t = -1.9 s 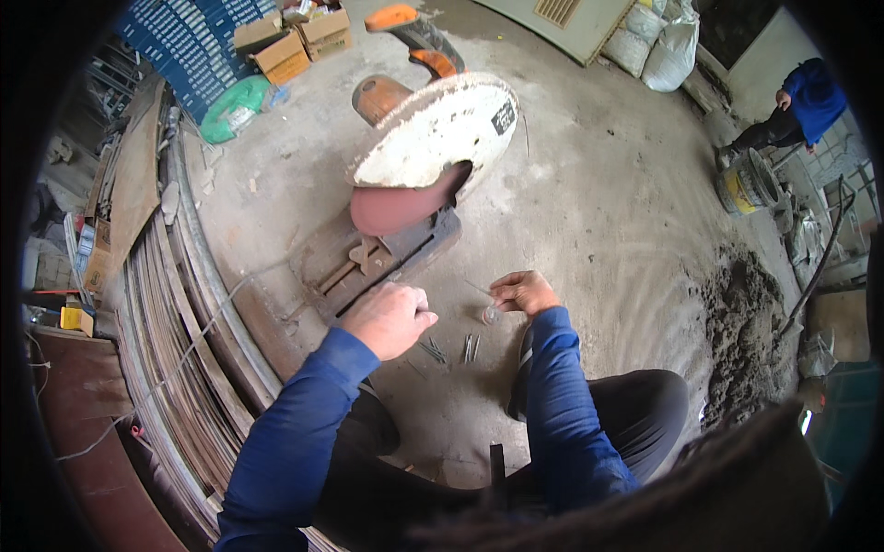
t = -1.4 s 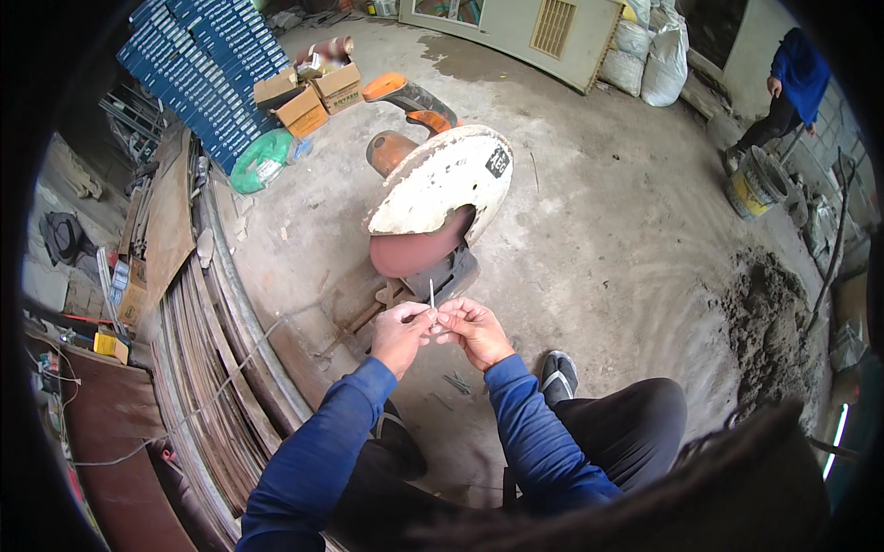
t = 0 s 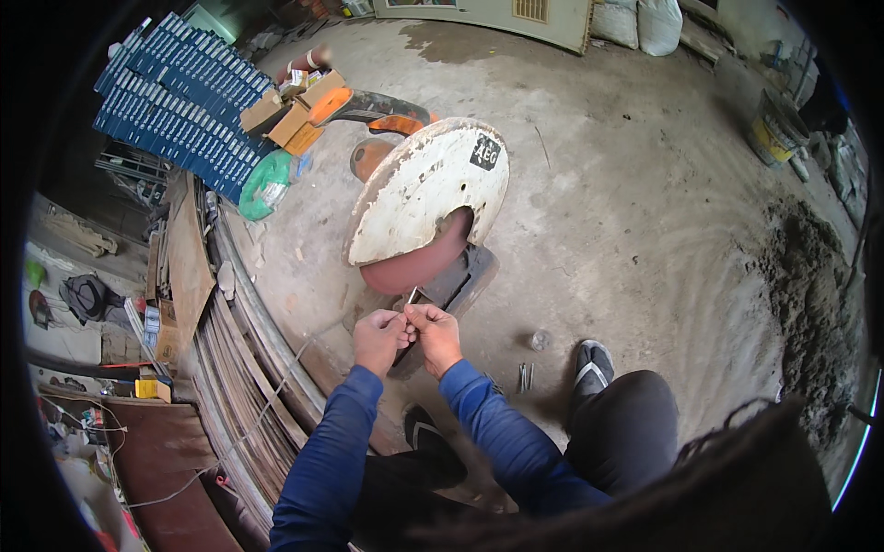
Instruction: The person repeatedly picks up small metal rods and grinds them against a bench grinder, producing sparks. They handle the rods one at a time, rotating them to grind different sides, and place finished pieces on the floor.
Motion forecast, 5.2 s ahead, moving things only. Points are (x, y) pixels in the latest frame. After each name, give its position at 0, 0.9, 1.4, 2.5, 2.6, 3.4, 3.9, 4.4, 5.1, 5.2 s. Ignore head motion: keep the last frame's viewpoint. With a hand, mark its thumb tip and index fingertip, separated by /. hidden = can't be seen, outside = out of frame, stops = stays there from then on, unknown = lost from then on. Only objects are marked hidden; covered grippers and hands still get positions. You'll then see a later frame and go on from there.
small metal rod: (412, 298) (392, 289) (391, 292) (384, 292) (384, 293) (397, 304) (402, 300) (407, 295) (394, 290) (393, 291)
left hand: (402, 316)/(405, 320) (381, 303)/(384, 307) (382, 302)/(384, 306) (373, 301)/(374, 306) (373, 302)/(375, 307) (386, 324)/(387, 317) (387, 324)/(390, 320) (395, 317)/(400, 319) (384, 308)/(388, 310) (382, 308)/(386, 310)
right hand: (408, 306)/(404, 313) (389, 296)/(384, 302) (392, 300)/(387, 303) (391, 313)/(387, 316) (390, 313)/(387, 316) (395, 315)/(391, 312) (399, 315)/(390, 309) (403, 308)/(398, 309) (393, 301)/(387, 305) (390, 301)/(384, 305)

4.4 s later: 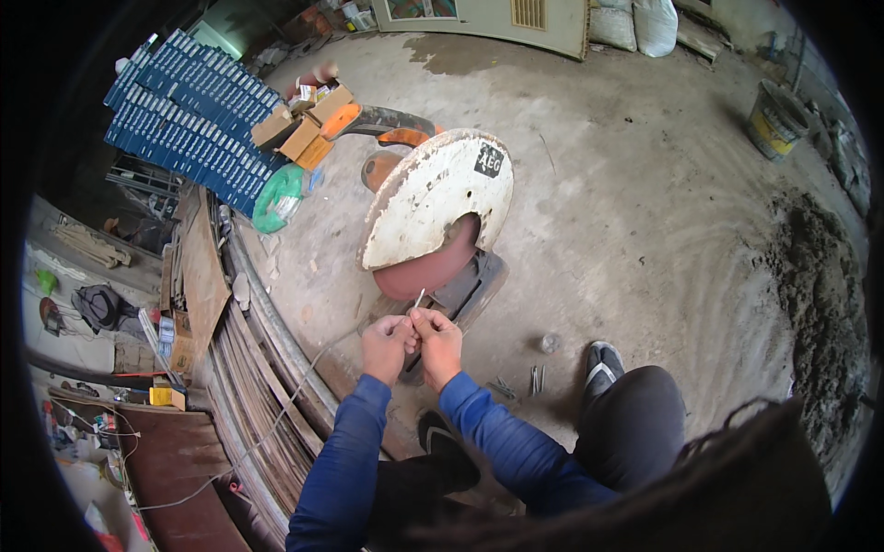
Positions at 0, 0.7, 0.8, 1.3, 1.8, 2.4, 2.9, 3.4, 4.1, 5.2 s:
small metal rod: (418, 299) (407, 296) (405, 297) (402, 299) (415, 300) (412, 298) (405, 297) (410, 303) (534, 379) (558, 337)
left hand: (407, 321)/(412, 323) (397, 313)/(401, 315) (395, 313)/(399, 315) (391, 313)/(395, 316) (404, 318)/(408, 318) (402, 315)/(406, 317) (392, 316)/(397, 318) (399, 322)/(403, 324) (466, 380)/(459, 364) (455, 380)/(447, 361)
right hand: (415, 312)/(411, 313) (405, 306)/(400, 310) (403, 306)/(397, 310) (398, 305)/(393, 311) (411, 308)/(407, 310) (410, 307)/(404, 310) (400, 304)/(395, 311) (408, 313)/(401, 317) (528, 389)/(533, 390) (564, 335)/(567, 337)

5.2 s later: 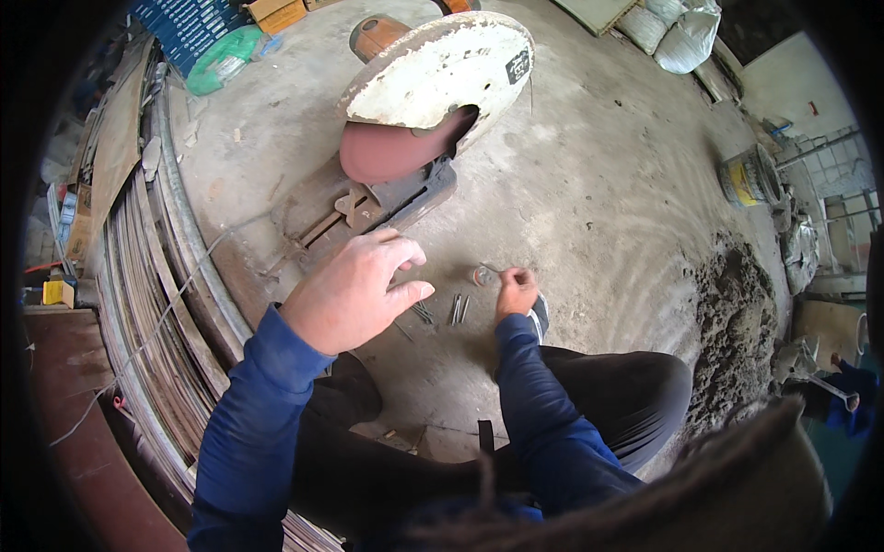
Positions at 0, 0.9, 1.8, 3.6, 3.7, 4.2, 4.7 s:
small metal rod: hidden hidden (423, 310) (371, 211) (367, 198) (367, 184) (354, 183)
left hand: (424, 288)/(414, 262) (401, 296)/(392, 273) (396, 296)/(384, 275) (358, 241)/(347, 241) (352, 223)/(349, 230) (346, 204)/(348, 216) (333, 200)/(341, 210)
right hand: (501, 270)/(503, 273) (433, 313)/(431, 312) (429, 318)/(427, 318) (364, 224)/(362, 227) (359, 207)/(356, 215) (358, 194)/(353, 199) (349, 205)/(355, 194)

